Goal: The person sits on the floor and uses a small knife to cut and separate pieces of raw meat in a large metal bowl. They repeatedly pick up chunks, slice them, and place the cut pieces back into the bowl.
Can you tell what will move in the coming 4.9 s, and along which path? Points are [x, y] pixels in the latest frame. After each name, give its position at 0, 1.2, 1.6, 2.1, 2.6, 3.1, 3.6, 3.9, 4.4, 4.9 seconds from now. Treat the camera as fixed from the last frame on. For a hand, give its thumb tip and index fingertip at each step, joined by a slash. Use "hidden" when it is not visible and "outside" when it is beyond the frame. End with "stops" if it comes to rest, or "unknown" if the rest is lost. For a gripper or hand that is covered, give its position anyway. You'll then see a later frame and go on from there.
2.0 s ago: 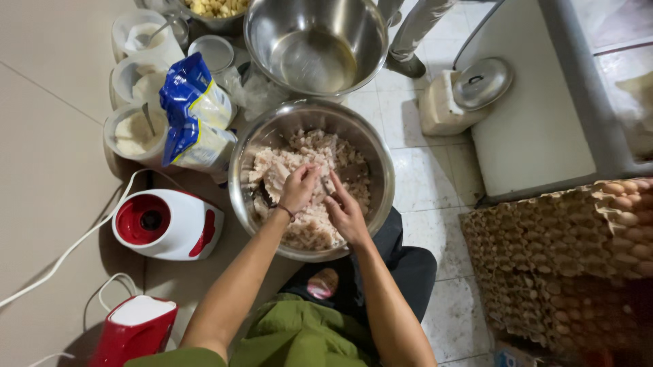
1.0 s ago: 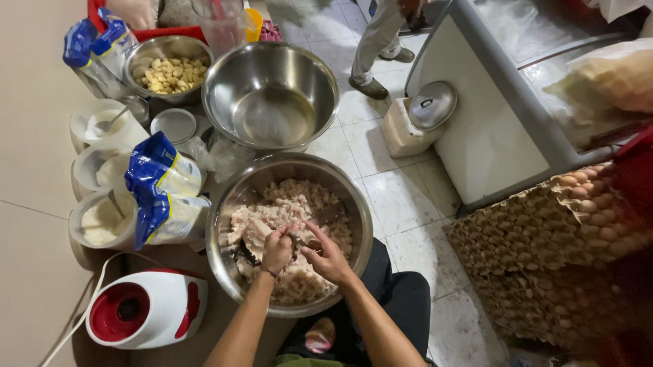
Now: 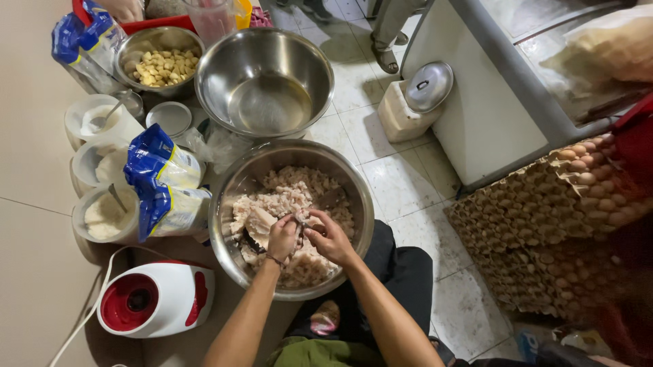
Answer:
small knife with green handle: [303, 228] [311, 225] [316, 220] [318, 212] [322, 214] [315, 219] [309, 215] [306, 220] stops
left hand: [297, 216]/[304, 222] [304, 217]/[307, 228] [306, 215]/[311, 224] [298, 218]/[310, 216] [303, 216]/[312, 217] [314, 227]/[312, 229] [307, 217]/[304, 228] [289, 206]/[291, 213] [293, 208]/[292, 209] [287, 206]/[286, 212]
right hand: [307, 230]/[305, 211] [312, 222]/[314, 209] [313, 230]/[315, 197] [318, 224]/[324, 195] [318, 219]/[329, 189] [316, 228]/[321, 195] [314, 232]/[319, 196] [313, 236]/[311, 201] [313, 230]/[309, 209] [309, 234]/[308, 210]

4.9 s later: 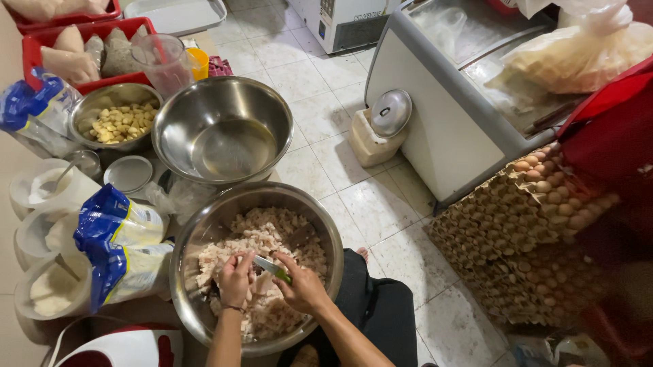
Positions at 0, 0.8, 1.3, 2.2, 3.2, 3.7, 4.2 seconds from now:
small knife with green handle: [272, 268] [280, 258] [289, 264] [275, 268] [275, 260] [278, 262] [273, 262]
small chunk of raw meat: [257, 278] [263, 273] [257, 288] [262, 273] [267, 263] [270, 261] [268, 267]
left hand: [252, 252]/[252, 258] [271, 267]/[271, 256] [264, 266]/[264, 268] [262, 256]/[266, 259] [269, 254]/[273, 253] stops
right hand: [275, 280]/[272, 255] [285, 274]/[280, 248] [280, 268]/[279, 245] [270, 276]/[266, 252] [276, 268]/[270, 245] stops

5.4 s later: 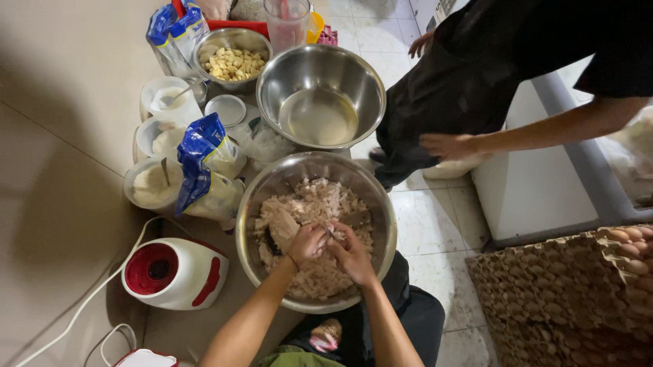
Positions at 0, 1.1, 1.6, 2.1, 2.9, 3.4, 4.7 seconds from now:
right hand: [331, 241]/[330, 222] [327, 241]/[325, 225] [329, 243]/[330, 225] [330, 238]/[331, 226] [328, 239]/[326, 226] [333, 235]/[333, 225] [336, 250]/[345, 212]

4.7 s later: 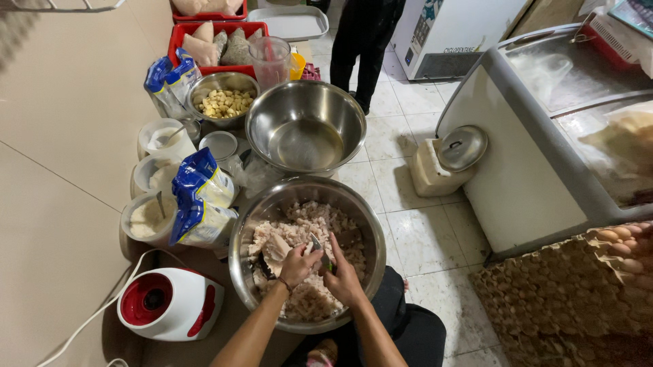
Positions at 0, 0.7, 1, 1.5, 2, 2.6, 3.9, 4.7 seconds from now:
left hand: [322, 250]/[311, 259] [312, 241]/[313, 246] [313, 246]/[313, 255] [317, 242]/[321, 254] [313, 248]/[317, 255] [317, 242]/[322, 253] [316, 256]/[323, 253] [314, 255]/[320, 254]
right hand: [324, 268]/[330, 231] [325, 259]/[326, 241] [321, 260]/[319, 243] [320, 262]/[319, 242] [321, 261]/[318, 247] [319, 263]/[316, 243] [325, 260]/[322, 255] [323, 264]/[318, 254]

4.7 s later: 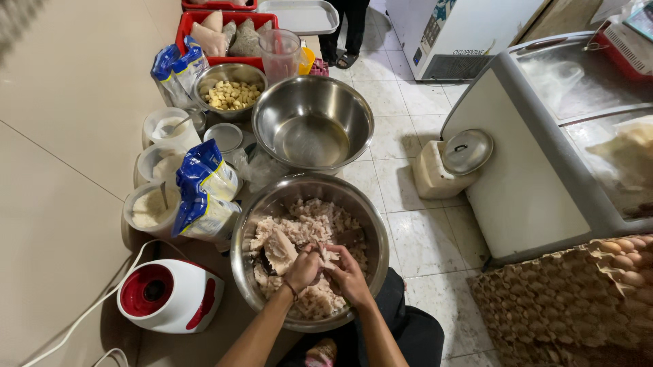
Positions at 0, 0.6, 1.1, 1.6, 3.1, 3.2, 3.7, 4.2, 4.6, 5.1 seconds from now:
left hand: [318, 253]/[323, 252] [315, 238]/[317, 244] [321, 248]/[327, 254] [322, 251]/[316, 244] [327, 248]/[321, 259] [324, 249]/[328, 256] [322, 242]/[322, 253] [323, 241]/[323, 252] [324, 249]/[324, 254] [321, 243]/[328, 246]
right hand: [327, 262]/[322, 253] [321, 264]/[316, 242] [328, 257]/[325, 250] [329, 255]/[334, 262] [330, 255]/[333, 257] [330, 255]/[329, 253] [324, 262]/[320, 246] [324, 262]/[322, 245] [330, 256]/[329, 254] [324, 261]/[321, 247]

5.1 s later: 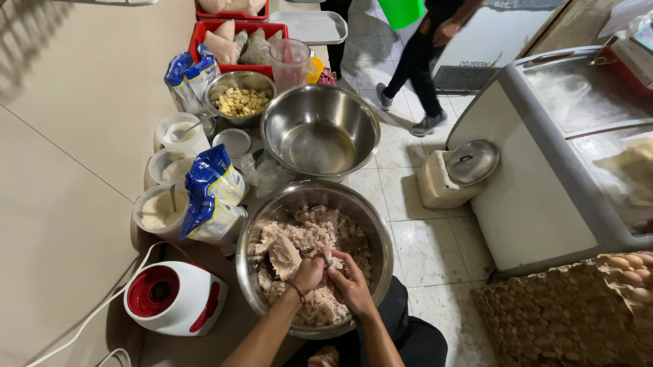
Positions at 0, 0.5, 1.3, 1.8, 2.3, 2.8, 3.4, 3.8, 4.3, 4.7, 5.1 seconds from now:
left hand: [326, 250]/[333, 253] [326, 257]/[328, 264] [327, 257]/[328, 266] [324, 244]/[330, 249] [328, 257]/[330, 268] [323, 245]/[325, 254] [329, 256]/[322, 277] [340, 271]/[338, 271] [320, 243]/[327, 277] [328, 256]/[325, 277] [329, 256]/[326, 277]

